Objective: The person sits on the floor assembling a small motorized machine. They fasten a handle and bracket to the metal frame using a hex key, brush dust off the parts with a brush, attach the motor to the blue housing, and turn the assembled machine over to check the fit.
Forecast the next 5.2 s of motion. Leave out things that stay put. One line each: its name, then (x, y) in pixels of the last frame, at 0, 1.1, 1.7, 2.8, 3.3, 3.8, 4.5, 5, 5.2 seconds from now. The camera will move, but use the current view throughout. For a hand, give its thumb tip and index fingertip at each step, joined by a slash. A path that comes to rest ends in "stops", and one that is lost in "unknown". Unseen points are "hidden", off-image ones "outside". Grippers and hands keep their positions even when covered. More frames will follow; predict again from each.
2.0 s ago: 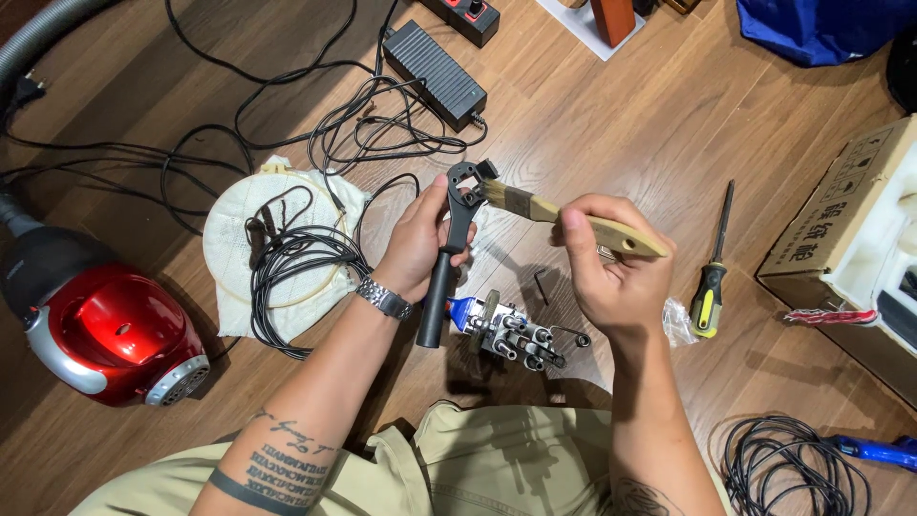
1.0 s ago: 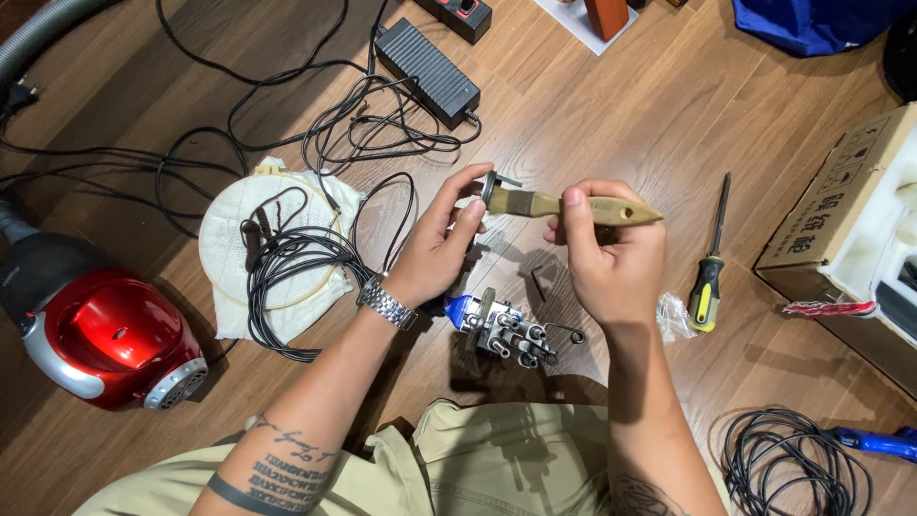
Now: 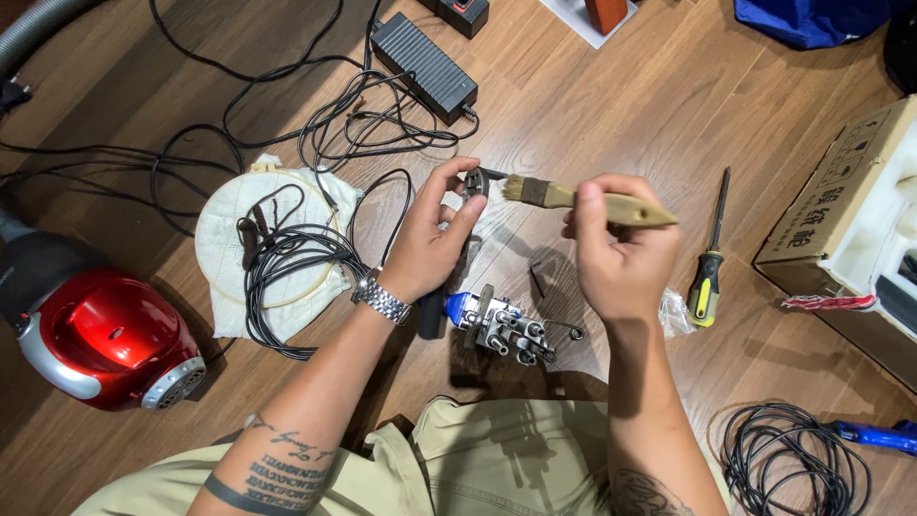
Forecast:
wooden-handled paint brush: (587, 202) (562, 216) (542, 233) (553, 212) (568, 214) (564, 218) (533, 208) (627, 211) (629, 191)
black handle with ring bracket: (453, 252) (458, 234) (464, 245) (449, 280) (448, 284) (453, 277) (443, 259) (443, 252) (487, 226)
left hand: (478, 199)/(475, 160) (464, 231)/(485, 184) (465, 242)/(483, 199) (492, 258)/(474, 215) (488, 255)/(481, 219) (483, 255)/(479, 208) (450, 206)/(457, 215) (444, 205)/(458, 198) (477, 186)/(492, 150)
right hand: (585, 183)/(577, 188) (563, 198)/(552, 207) (533, 230)/(528, 233) (542, 204)/(538, 206) (566, 199)/(556, 207) (555, 207)/(547, 210) (531, 196)/(528, 199) (638, 181)/(618, 197) (599, 184)/(583, 209)

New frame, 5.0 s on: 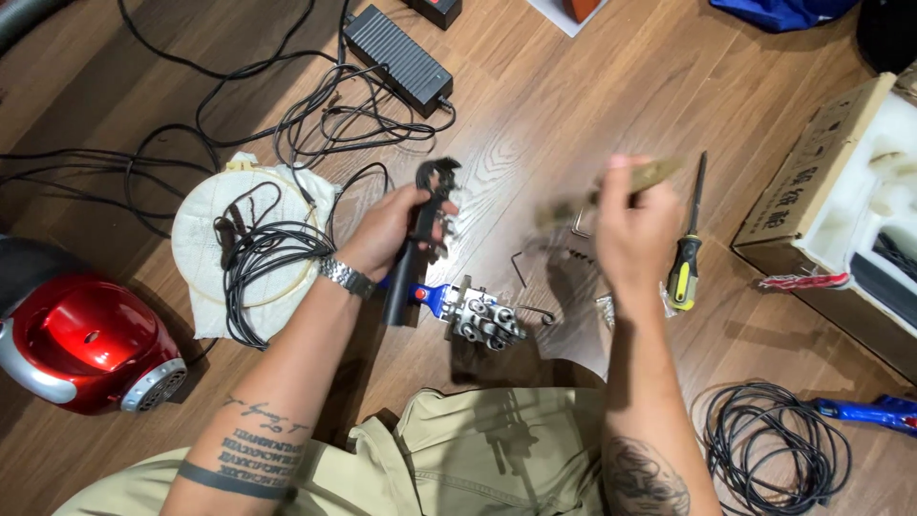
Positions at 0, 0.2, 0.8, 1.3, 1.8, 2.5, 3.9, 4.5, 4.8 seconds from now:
wooden-handled paint brush: (608, 192) (610, 172) (600, 165) (669, 197) (701, 186) (653, 269) (730, 291) (597, 219) (571, 230)
black handle with ring bracket: (420, 238) (461, 210) (595, 178) (670, 223) (675, 243) (692, 346) stops
metal tufting gun with blue grip: (473, 315) (473, 315) (473, 315) (473, 315) (476, 325) (484, 320) (431, 336) (419, 317) (416, 316)
left hand: (426, 193)/(441, 186) (458, 172)/(473, 135) (571, 137)/(570, 115) (459, 216)/(468, 193) (426, 346)/(467, 286) (507, 352)/(460, 296) (427, 395)/(410, 379) (411, 380)/(381, 365) (411, 378)/(385, 353)
right hand: (617, 161)/(599, 178) (578, 166)/(564, 192) (550, 181)/(563, 175) (651, 214)/(661, 204) (683, 189)/(693, 200) (658, 244)/(636, 265) (753, 269)/(714, 266) (552, 207)/(552, 191) (537, 226)/(530, 207)

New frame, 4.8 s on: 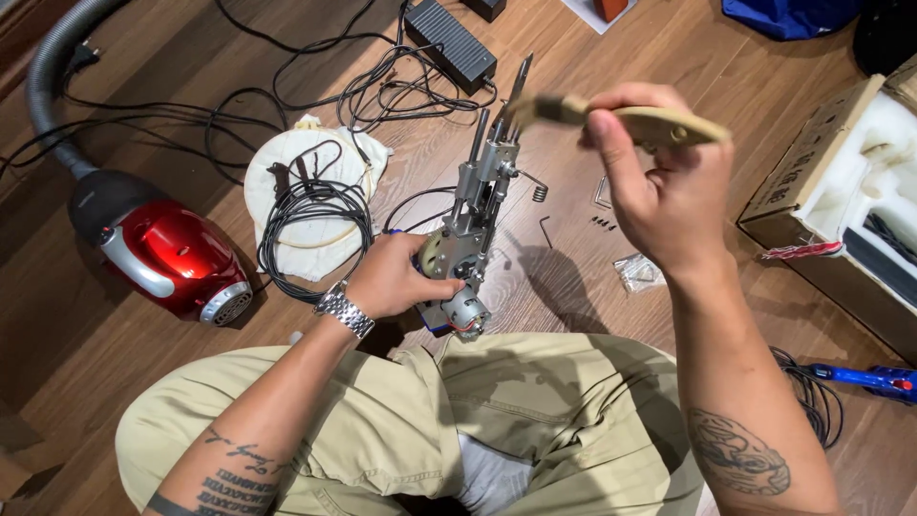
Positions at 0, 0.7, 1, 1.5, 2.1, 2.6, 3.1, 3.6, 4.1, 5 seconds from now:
wooden-handled paint brush: (616, 119) (635, 127) (643, 136) (649, 133) (638, 145) (622, 153) (574, 178) (645, 129) (590, 127) (604, 141)
metal tufting gun with blue grip: (464, 234) (464, 233) (463, 232) (470, 232) (468, 245) (470, 249) (464, 257) (473, 254) (458, 247) (465, 244)
left hand: (455, 290)/(431, 272) (453, 287)/(432, 271) (455, 284)/(433, 275) (459, 278)/(435, 245) (451, 283)/(432, 246) (453, 285)/(434, 256) (450, 291)/(435, 262) (453, 293)/(438, 259) (440, 272)/(431, 226) (440, 270)/(428, 224)
right hand: (591, 116)/(586, 102) (608, 120)/(609, 106) (616, 124)/(612, 117) (624, 122)/(619, 119) (610, 129)/(632, 138) (603, 140)/(613, 156) (546, 182)/(557, 191) (619, 125)/(624, 125) (574, 133)/(587, 146) (583, 151)/(594, 168)

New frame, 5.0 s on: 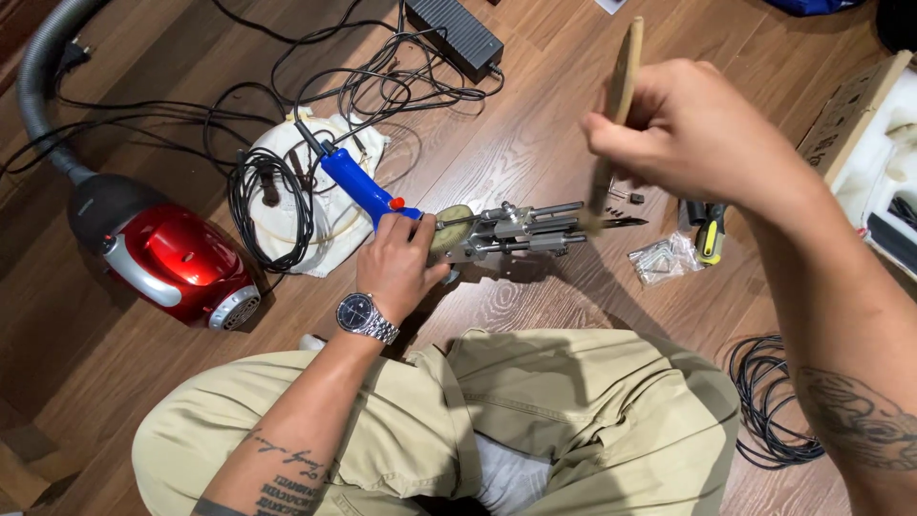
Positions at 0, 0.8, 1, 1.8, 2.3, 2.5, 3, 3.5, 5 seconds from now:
wooden-handled paint brush: (613, 123) (639, 137) (670, 124) (510, 251) (484, 262) (480, 264) (517, 254) (524, 267) (612, 153)
metal tufting gun with blue grip: (467, 235) (469, 239) (459, 223) (357, 194) (357, 184) (375, 178) (426, 178) (472, 189) (432, 153)
left hand: (442, 263)/(428, 215) (451, 266)/(435, 223) (456, 261)/(431, 216) (354, 227)/(365, 221) (382, 214)/(378, 218) (407, 215)/(393, 219) (456, 244)/(414, 244) (451, 288)/(433, 302) (405, 224)/(359, 153)
right hand: (591, 136)/(603, 153) (643, 112)/(632, 132) (665, 85)/(654, 113) (487, 272)/(472, 230) (453, 287)/(435, 233) (423, 297)/(442, 222) (460, 285)/(470, 230) (500, 283)/(494, 250) (575, 130)/(569, 135)

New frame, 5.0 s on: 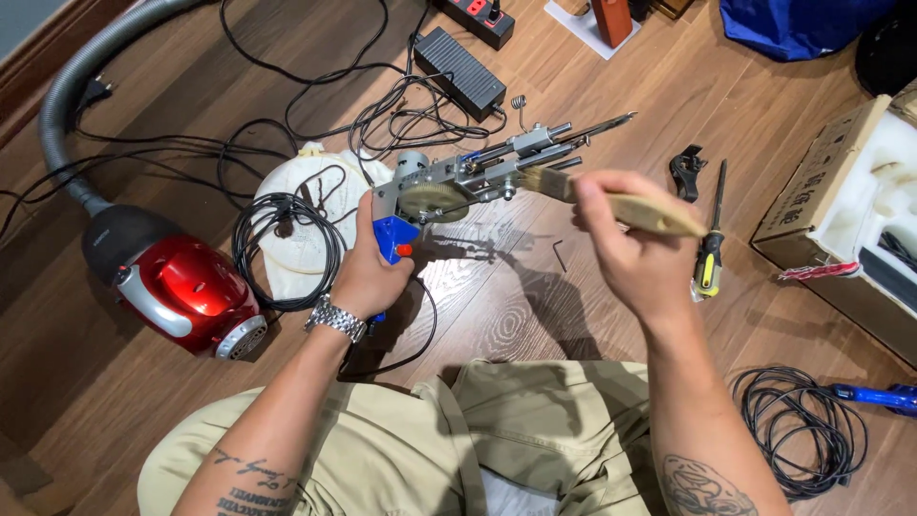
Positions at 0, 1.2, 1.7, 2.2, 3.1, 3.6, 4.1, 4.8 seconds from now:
wooden-handled paint brush: (608, 201) (578, 192) (587, 159) (551, 127) (578, 124) (490, 152) (507, 131) (597, 138)
metal tufting gun with blue grip: (437, 193) (430, 171) (419, 174) (419, 177) (430, 190) (436, 194) (444, 196) (444, 185)
left hand: (411, 260)/(368, 192) (403, 255)/(372, 193) (403, 269)/(409, 208) (403, 280)/(425, 234) (419, 300)/(409, 301) (422, 304)/(410, 308) (425, 312)/(413, 316) (414, 288)/(432, 240)
right hand: (573, 179)/(567, 183) (562, 187)/(563, 178) (584, 145)/(573, 145) (525, 115)/(526, 111) (547, 114)/(554, 128) (462, 155)/(464, 141) (478, 136)/(478, 109) (565, 123)/(568, 118)

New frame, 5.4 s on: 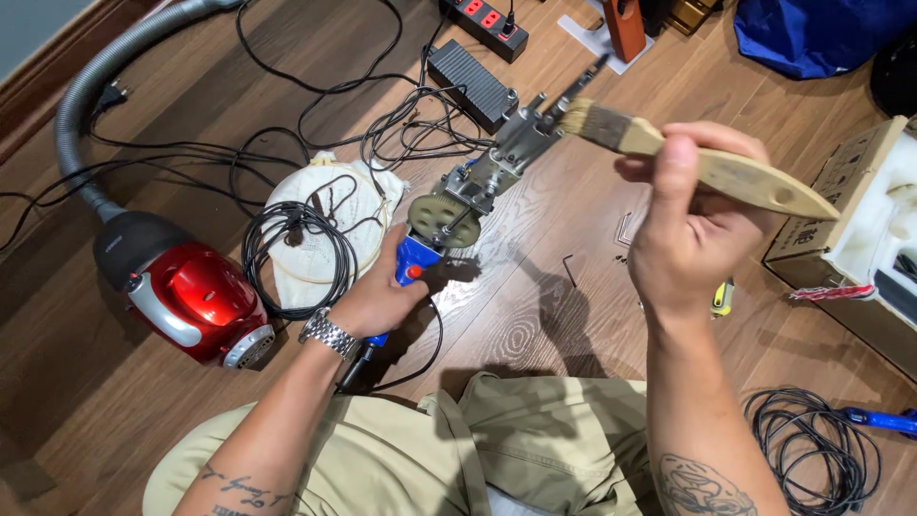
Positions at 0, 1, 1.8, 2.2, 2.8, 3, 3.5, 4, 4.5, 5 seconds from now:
wooden-handled paint brush: (691, 158) (687, 210) (701, 205) (725, 237) (433, 261) (458, 267) hidden hidden hidden hidden
metal tufting gun with blue grip: (461, 201) (435, 198) (418, 193) (406, 184) (418, 180) (423, 171) (427, 178) (476, 181) (481, 177) (467, 165)
left hand: (419, 289)/(399, 221) (389, 264)/(340, 188) (378, 241)/(319, 171) (369, 243)/(293, 173) (395, 250)/(338, 198) (395, 251)/(348, 210) (405, 259)/(387, 237) (435, 258)/(439, 252) (370, 229)/(426, 269) (361, 226)/(420, 260)
right hand: (672, 141)/(677, 127) (664, 191)/(677, 194) (684, 184)/(692, 197) (717, 213)/(712, 216) (409, 271)/(404, 259) (455, 295)/(457, 274) (437, 284)/(441, 260) (438, 238)/(435, 228) (428, 270)/(422, 227) (424, 256)/(423, 217)

